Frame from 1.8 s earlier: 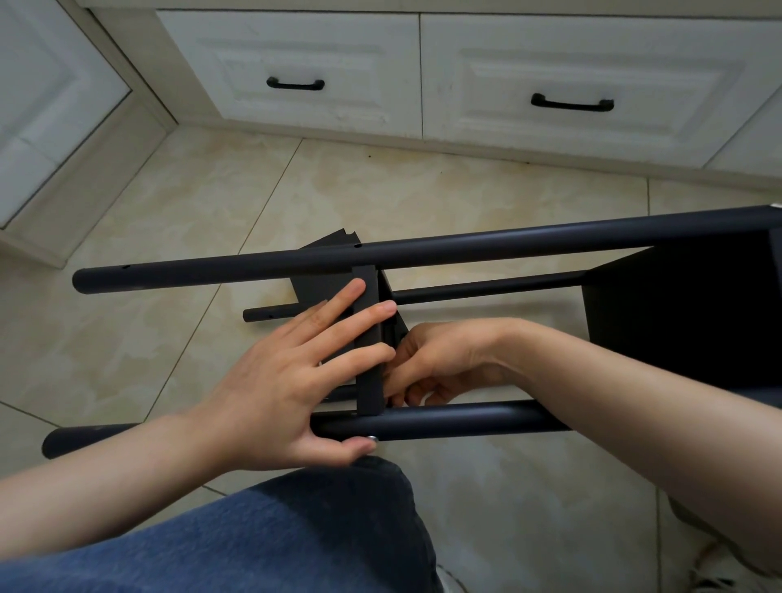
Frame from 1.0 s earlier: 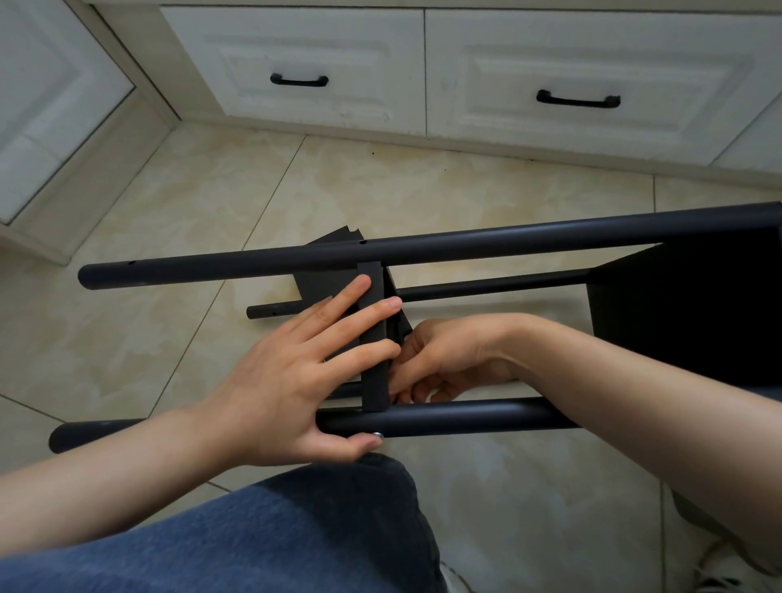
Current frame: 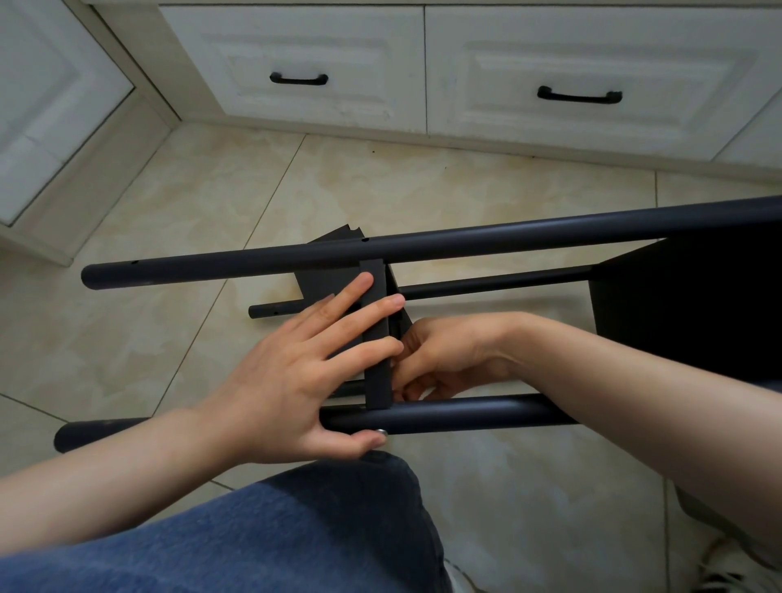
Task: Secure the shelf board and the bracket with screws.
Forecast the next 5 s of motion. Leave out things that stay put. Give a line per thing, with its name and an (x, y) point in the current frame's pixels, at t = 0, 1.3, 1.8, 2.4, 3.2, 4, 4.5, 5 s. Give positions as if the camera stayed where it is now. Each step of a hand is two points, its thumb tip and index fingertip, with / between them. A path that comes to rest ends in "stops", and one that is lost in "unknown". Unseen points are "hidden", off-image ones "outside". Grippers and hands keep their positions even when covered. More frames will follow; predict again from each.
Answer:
black metal shelf rack: (391, 330) (383, 325) (383, 320) (384, 310) (388, 300) (399, 80) (661, 66) outside
left hand: (387, 431)/(400, 341) (380, 423)/(369, 316) (236, 374)/(227, 379) (252, 360)/(250, 337) (252, 355)/(259, 336) outside unknown
right hand: (385, 394)/(382, 399) (393, 380)/(390, 388) (419, 386)/(393, 353) (398, 285)/(390, 289) (373, 198)/(373, 207) outside outside outside

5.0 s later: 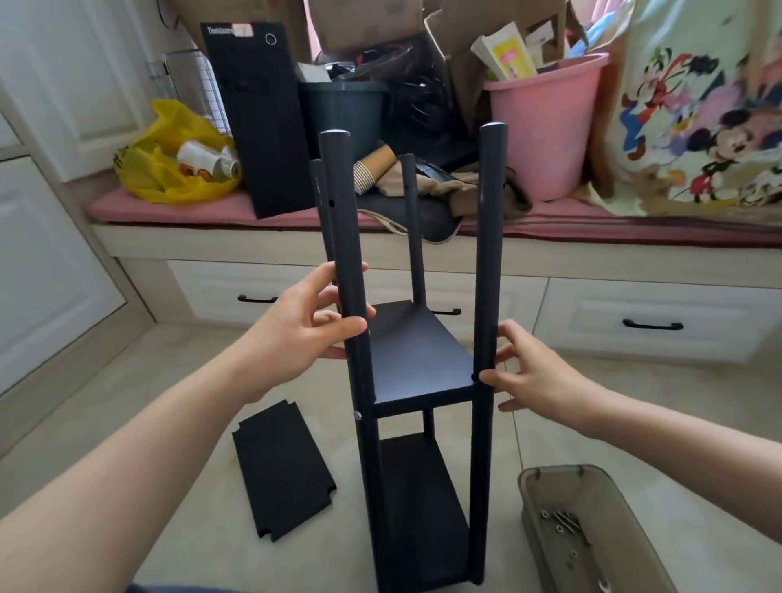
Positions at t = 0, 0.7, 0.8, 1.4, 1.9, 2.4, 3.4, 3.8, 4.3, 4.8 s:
translucent plastic hardware box: (586, 538) (586, 538) (586, 538) (586, 538) (586, 538) (586, 538) (596, 549) (547, 548) (535, 551) (535, 551)
left hand: (363, 318)/(371, 267) (336, 348)/(345, 307) (335, 353)/(344, 307) (338, 374)/(324, 393) (446, 436)/(434, 393) (456, 436)/(433, 385) (448, 430)/(424, 399) (451, 428)/(427, 401) (453, 427)/(427, 402) (453, 426)/(428, 396)
right hand: (477, 368)/(476, 341) (455, 386)/(455, 385) (454, 390)/(455, 391) (452, 370)/(444, 353) (458, 360)/(447, 354) (458, 363)/(444, 352) (529, 543)/(542, 552) (479, 535)/(502, 535) (524, 590)/(522, 587) outside/(516, 590)

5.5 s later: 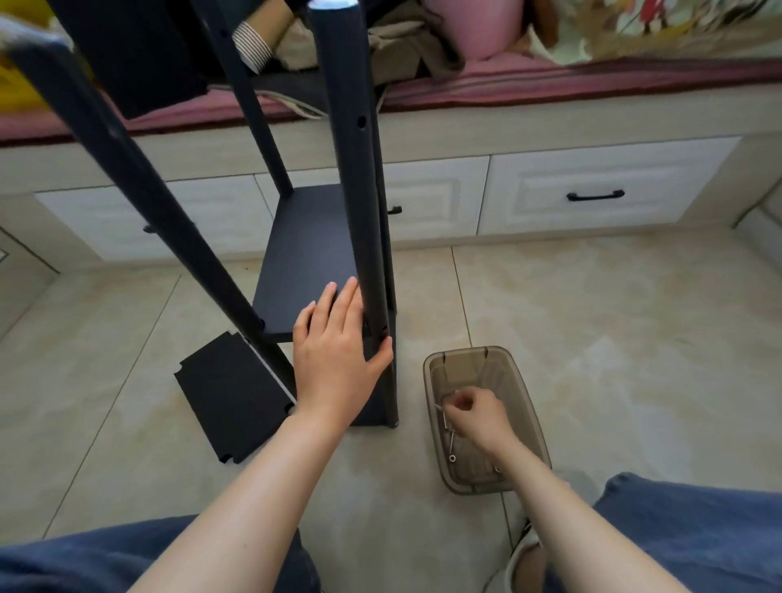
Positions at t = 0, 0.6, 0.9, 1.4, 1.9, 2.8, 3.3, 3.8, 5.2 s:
silver screw: (441, 407) (410, 339) (396, 337) (395, 335) (397, 335) (388, 331) (387, 328) (384, 327) (390, 330)
left hand: (386, 333)/(357, 292) (337, 345)/(336, 349) (351, 330)/(359, 323) (365, 328)/(372, 316) (369, 329)/(375, 313) stops
right hand: (447, 407)/(448, 409) (424, 347)/(422, 347) (409, 345)/(407, 343) (408, 341)/(407, 340) (409, 339)/(407, 338) (393, 333)/(392, 331) (391, 330)/(389, 324) (386, 322)/(393, 325) (390, 328)/(392, 327)

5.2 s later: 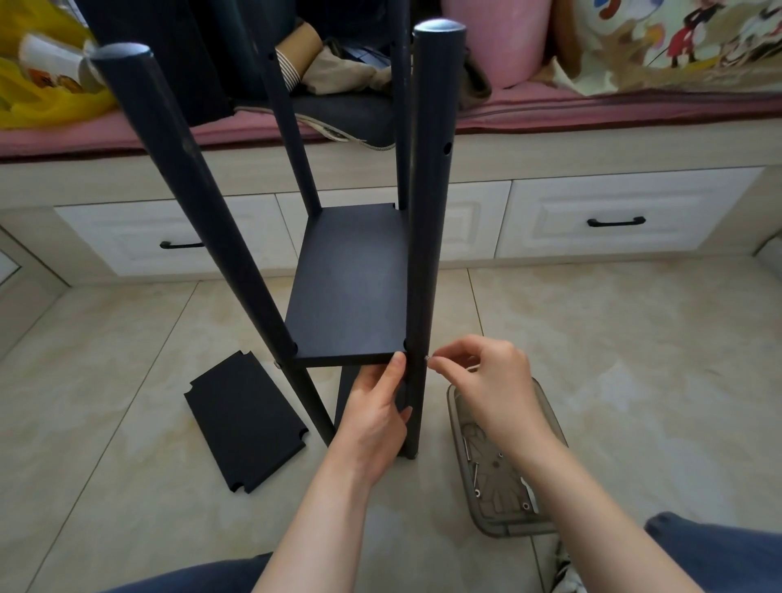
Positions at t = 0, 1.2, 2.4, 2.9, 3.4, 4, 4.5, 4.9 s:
left hand: (404, 354)/(412, 342) (407, 355)/(420, 347) (401, 348)/(411, 350) (393, 346)/(407, 346) (392, 350)/(400, 353) (427, 363)/(406, 329) (419, 363)/(406, 329) (413, 364)/(403, 322)
right hand: (428, 357)/(429, 357) (424, 357)/(428, 343) (424, 363)/(426, 351) (422, 358)/(424, 351) (418, 359)/(422, 348) (419, 359)/(421, 349) (412, 331)/(404, 330) (402, 326)/(399, 331)

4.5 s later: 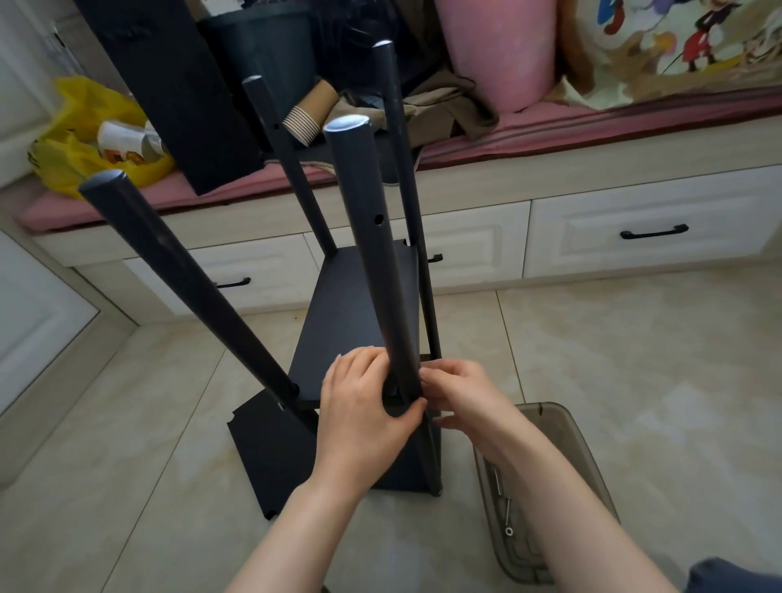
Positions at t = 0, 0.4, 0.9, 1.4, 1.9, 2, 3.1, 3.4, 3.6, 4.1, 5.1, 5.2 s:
black metal shelf rack: (348, 318) (350, 318) (358, 325) (369, 319) (370, 315) (369, 315) (349, 321) (315, 317) (294, 316) (259, 343) (253, 406) (252, 407)
silver screw: (422, 394) (419, 396) (415, 400) (413, 402) (412, 403) (412, 403) (413, 398) (371, 378) (335, 371) (269, 389) (266, 467) (264, 468)
small silver nut: hidden hidden (540, 491) (535, 481) (531, 473) (530, 471) hidden hidden hidden hidden (264, 422) (263, 422)
left hand: (423, 398)/(408, 365) (416, 399)/(406, 358) (413, 399)/(394, 364) (412, 392)/(391, 368) (412, 389)/(390, 361) (411, 389)/(390, 363) (407, 397)/(392, 369) (374, 380)/(364, 355) (339, 376)/(329, 358) (265, 392)/(261, 368) (263, 471)/(263, 449) (261, 471)/(259, 452)
right hand: (418, 365)/(410, 364) (406, 361)/(404, 365) (491, 432)/(494, 428) (532, 496)/(532, 489) (538, 489)/(537, 491) (527, 481)/(531, 481) (415, 369)/(407, 380) (382, 350)/(379, 360) (352, 344)/(352, 353) (314, 356)/(313, 360) (284, 424)/(287, 424) (284, 424)/(287, 424)

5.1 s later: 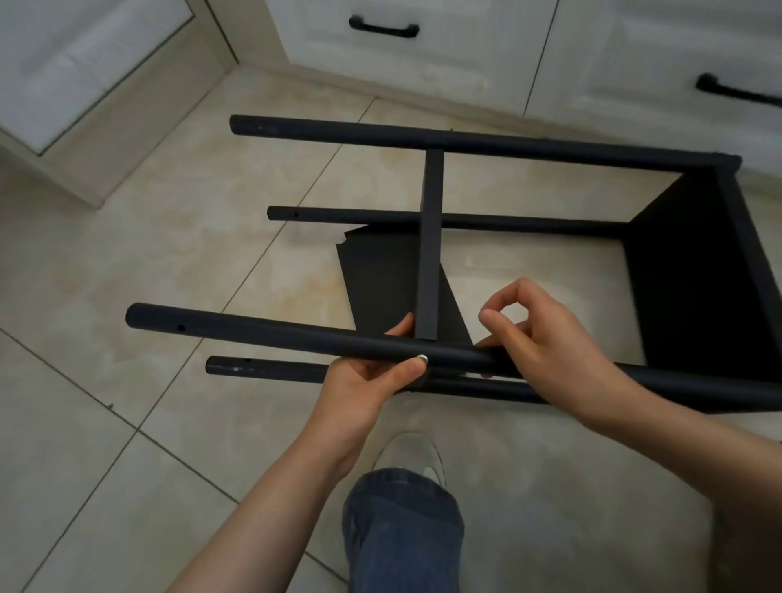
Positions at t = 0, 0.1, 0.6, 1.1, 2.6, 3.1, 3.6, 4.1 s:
black metal shelf rack: (429, 257) (429, 259) (428, 262) (434, 258) (431, 308) stops
silver screw: (423, 358) (422, 360) (418, 370) (422, 371) (437, 470) stops
small silver nut: (481, 312) (481, 314) (476, 329) (477, 331) hidden hidden hidden hidden
left hand: (426, 369)/(414, 323) (423, 368)/(413, 328) (426, 373)/(391, 407) (427, 378)/(454, 272) (449, 467)/(453, 390) (449, 461)/(455, 382) stops
right hand: (479, 311)/(483, 313) (478, 312)/(483, 314) (472, 328)/(480, 333) (474, 330)/(481, 336) (430, 414)/(430, 418) (433, 421)/(428, 422) (431, 423)/(433, 429) (428, 425)/(433, 433)

